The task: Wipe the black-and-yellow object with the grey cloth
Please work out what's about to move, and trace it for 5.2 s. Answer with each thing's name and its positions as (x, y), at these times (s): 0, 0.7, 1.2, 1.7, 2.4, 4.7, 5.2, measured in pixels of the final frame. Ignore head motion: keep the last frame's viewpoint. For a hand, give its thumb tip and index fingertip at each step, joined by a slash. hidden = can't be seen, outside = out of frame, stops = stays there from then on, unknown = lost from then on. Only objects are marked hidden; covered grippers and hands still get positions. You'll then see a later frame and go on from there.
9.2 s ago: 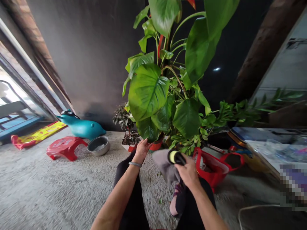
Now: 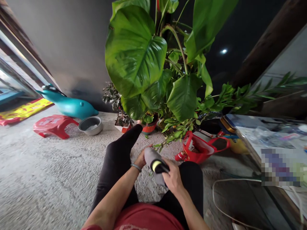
grey cloth with black-and-yellow side: (156, 164) (155, 174) (196, 154) (185, 146) (192, 149) (121, 92) (139, 110)
left hand: (152, 148)/(153, 145) (146, 146)/(144, 143) (163, 129)/(161, 124) (172, 112)/(167, 112) (170, 112)/(168, 113) (123, 98)/(114, 92) (132, 112)/(129, 99)
right hand: (163, 168)/(159, 158) (163, 170)/(161, 165) (206, 151)/(201, 148) (193, 140)/(188, 143) (195, 145)/(195, 144) (144, 117)/(146, 116) unknown

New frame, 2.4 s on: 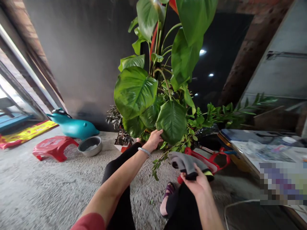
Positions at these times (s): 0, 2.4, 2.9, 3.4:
grey cloth with black-and-yellow side: (189, 165) (124, 115) (138, 128) (138, 152)
left hand: (165, 129)/(164, 131) (125, 120)/(118, 115) (132, 130)/(130, 120) (136, 146)/(139, 137)
right hand: (192, 160)/(192, 160) (142, 135)/(145, 134) unknown

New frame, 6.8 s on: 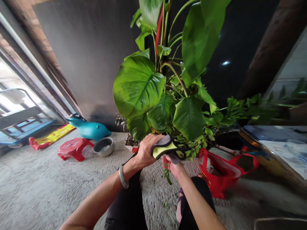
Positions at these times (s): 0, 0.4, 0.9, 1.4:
grey cloth with black-and-yellow side: (168, 149) (200, 130) (199, 110) (174, 153)
left hand: (165, 148)/(168, 140) (193, 128)/(198, 121) (194, 119)/(194, 109) (169, 156)/(172, 145)
right hand: (166, 153)/(164, 152) (194, 138)/(195, 140) (188, 143)/(191, 142) (188, 161)/(178, 161)

